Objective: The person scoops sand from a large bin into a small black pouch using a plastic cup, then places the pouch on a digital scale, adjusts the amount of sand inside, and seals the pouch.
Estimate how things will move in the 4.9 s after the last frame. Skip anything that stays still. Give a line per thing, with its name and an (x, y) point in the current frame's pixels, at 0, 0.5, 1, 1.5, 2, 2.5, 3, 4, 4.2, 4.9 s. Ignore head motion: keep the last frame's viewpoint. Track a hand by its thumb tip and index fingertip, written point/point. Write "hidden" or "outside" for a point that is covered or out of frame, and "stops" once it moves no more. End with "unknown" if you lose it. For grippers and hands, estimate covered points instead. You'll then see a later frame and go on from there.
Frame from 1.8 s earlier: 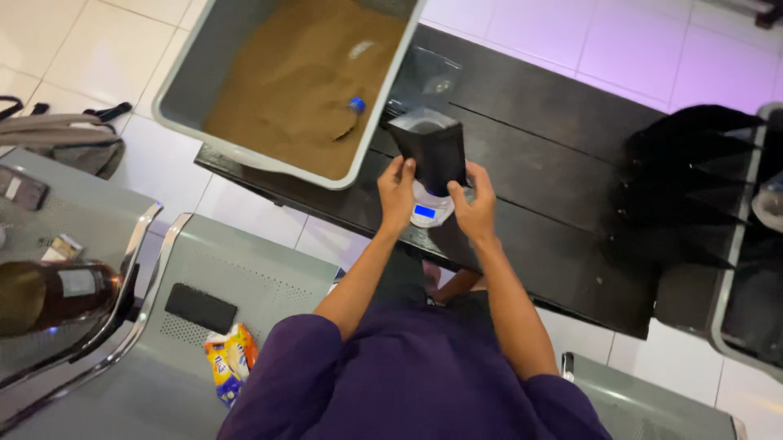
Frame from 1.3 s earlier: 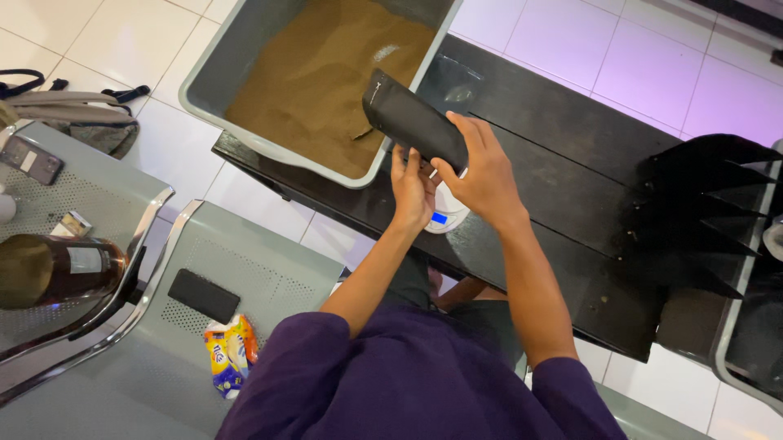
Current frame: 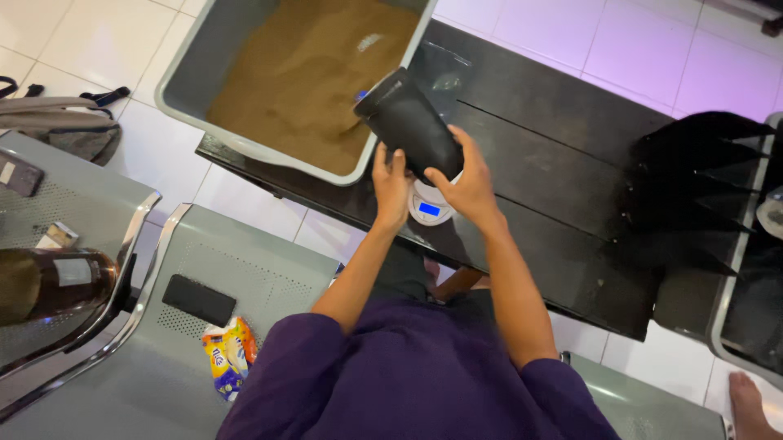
black stand-up pouch: (411, 127) (452, 167) (450, 166) (450, 166) (475, 173) (525, 215) (532, 225) (555, 223) (562, 223) (567, 226)
left hand: (398, 152)/(390, 136) (424, 163)/(428, 146) (398, 169)/(399, 151) (403, 170)/(405, 153) (449, 164)/(453, 157) (509, 202)/(509, 195) (504, 201)/(520, 199) (542, 214)/(546, 213) (542, 214)/(550, 207) (544, 216)/(552, 212)
right hand: (427, 172)/(452, 126) (447, 191)/(474, 160) (479, 194)/(487, 176) (479, 191)/(483, 178) (494, 181)/(497, 181) (542, 219)/(546, 218) (559, 221)/(556, 217) (539, 214)/(546, 214) stops

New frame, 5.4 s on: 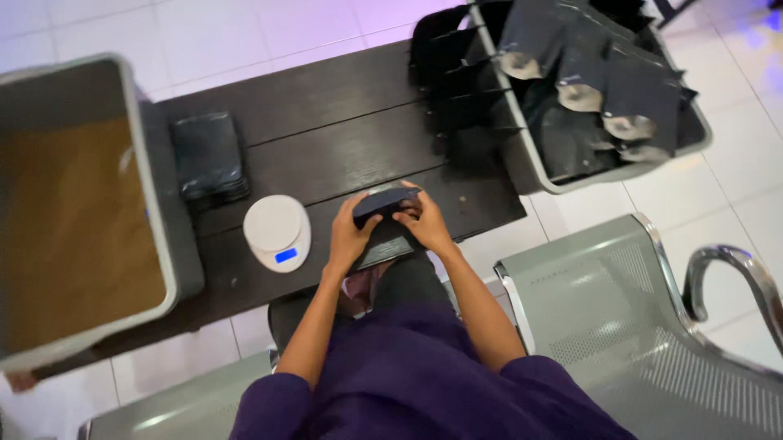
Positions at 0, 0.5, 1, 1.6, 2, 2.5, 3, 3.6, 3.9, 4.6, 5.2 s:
black stand-up pouch: (385, 204) (479, 180) (485, 177) (471, 173) stops
black stand-up pouch: (207, 150) (207, 150) (207, 150) (207, 150) (207, 139) (180, 158) (275, 175) (277, 161) (286, 170) (303, 150) (306, 147)
left hand: (380, 216)/(367, 192) (463, 193)/(458, 169) (460, 193)/(453, 164) (276, 203)/(256, 184) (227, 226)/(208, 213) (232, 205)/(198, 191) (228, 190)/(225, 179) (311, 194)/(275, 159) (302, 192)/(280, 161) (305, 204)/(280, 159) (348, 202)/(322, 162)
right hand: (392, 214)/(405, 180) (476, 190)/(501, 174) (480, 198)/(507, 182) (281, 188)/(272, 167) (228, 173)/(233, 168) (229, 174)/(238, 179) (312, 157)/(305, 144) (300, 208)/(291, 175) (300, 209)/(296, 169) (341, 160)/(334, 171) (366, 191)/(359, 202)

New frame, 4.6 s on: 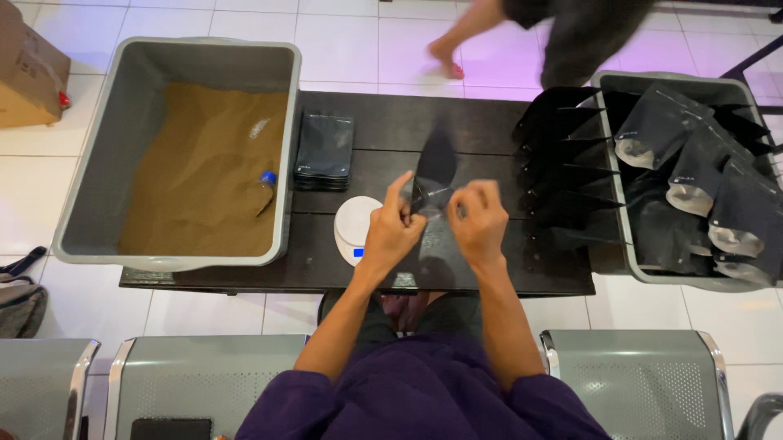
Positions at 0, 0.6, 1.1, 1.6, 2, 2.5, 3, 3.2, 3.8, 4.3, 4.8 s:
black stand-up pouch: (434, 174) (425, 172) (429, 190) (418, 191) (423, 201) (405, 185) (372, 177) (375, 188) (371, 224) (169, 181) (161, 190)
left hand: (415, 219)/(411, 175) (459, 229)/(453, 188) (389, 165)/(384, 159) (378, 166)/(372, 166) (366, 197)/(356, 197) (343, 201)/(327, 162) (382, 198)/(378, 151) (386, 216)/(388, 160) (367, 219)/(372, 169) (202, 178)/(119, 143) (211, 186)/(127, 165)
right hand: (462, 192)/(454, 199) (462, 226)/(453, 234) (449, 234)/(442, 236) (446, 220)/(451, 232) (459, 215)/(461, 191) (458, 200)/(463, 196) (406, 212)/(398, 162) (395, 196)/(392, 179) (366, 182)/(375, 181) (244, 163)/(236, 159) (283, 184)/(274, 178)

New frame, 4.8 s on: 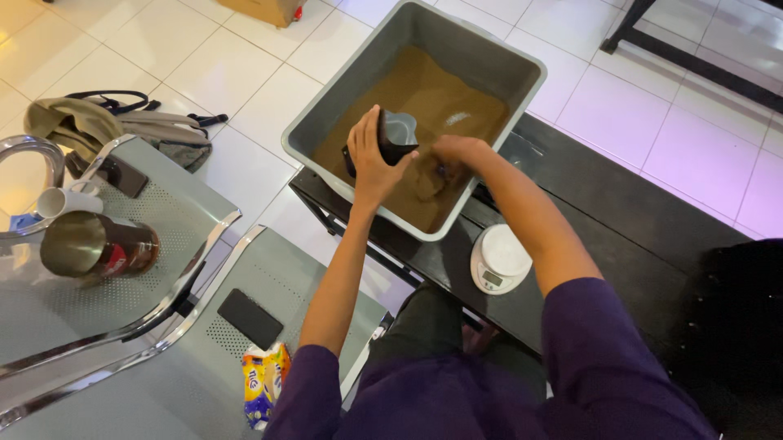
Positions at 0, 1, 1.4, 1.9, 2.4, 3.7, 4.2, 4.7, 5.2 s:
clear plastic scoop with blue cap: (431, 178) (443, 109) (414, 191) (451, 122) (426, 124) (425, 128) (429, 130) (426, 158) (435, 112)
left hand: (419, 156)/(377, 108) (413, 162)/(383, 118) (406, 161)/(368, 114) (408, 170)/(379, 120) (415, 175)/(387, 121) (416, 176)/(390, 121) (405, 155)/(366, 112) (408, 163)/(375, 113) (413, 173)/(388, 119)
right hand: (449, 178)/(443, 169) (466, 113)/(449, 89) (419, 204)/(421, 188) (468, 129)/(460, 110) (449, 131)/(433, 109) (447, 135)/(432, 112) (449, 128)/(444, 118) (431, 167)/(422, 158) (452, 121)/(436, 99)

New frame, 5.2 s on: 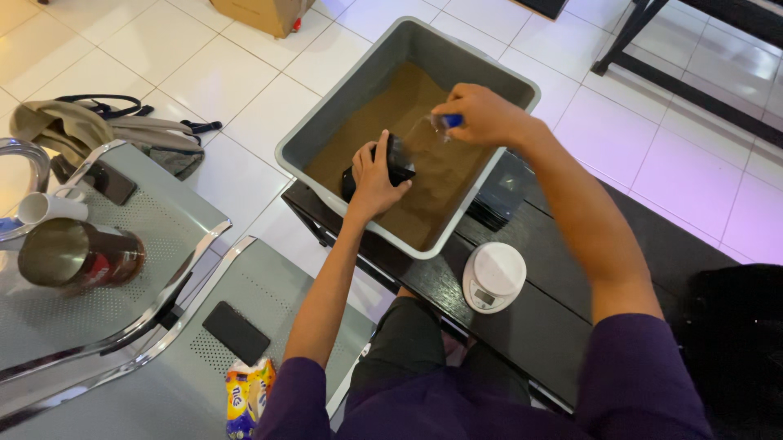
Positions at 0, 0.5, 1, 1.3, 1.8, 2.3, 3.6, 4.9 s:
clear plastic scoop with blue cap: (433, 126) (441, 135) (419, 184) (452, 135) (424, 128) (421, 213) (445, 173) (434, 117)
right hand: (449, 135)/(434, 114) (460, 130)/(449, 122) (427, 198)/(422, 185) (466, 141)/(458, 125) (447, 131)/(429, 113) (428, 227)/(418, 215) (455, 164)/(447, 156) (451, 125)/(442, 101)

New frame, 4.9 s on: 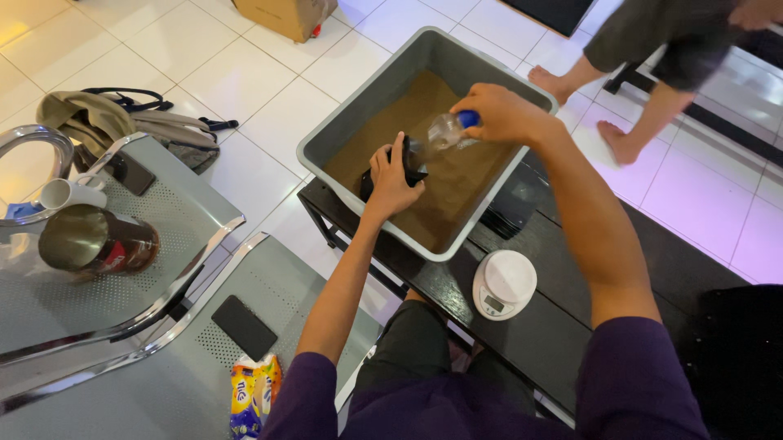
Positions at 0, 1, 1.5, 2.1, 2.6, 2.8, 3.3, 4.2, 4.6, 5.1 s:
black stand-up pouch: (404, 165) (405, 153) (409, 156) (412, 157) (417, 155) (450, 154) (611, 310) (582, 339) (590, 339) (529, 263)
clear plastic scoop with blue cap: (449, 128) (435, 202) (479, 134) (457, 120) (431, 215) stops
left hand: (421, 185)/(401, 133) (420, 174)/(398, 121) (422, 177)/(404, 124) (426, 179)/(407, 127) (436, 171)/(406, 120) (477, 176)/(439, 120) (617, 341)/(616, 279) (566, 327)/(573, 327) (573, 328)/(576, 326) (504, 262)/(513, 262)
right hand: (465, 137)/(458, 113) (444, 213)/(436, 197) (490, 142)/(481, 127) (473, 128)/(467, 105) (423, 189)/(432, 174) (461, 174)/(466, 176) (633, 321)/(634, 319) (593, 356)/(604, 348) (599, 353)/(614, 345) (537, 280)/(548, 273)

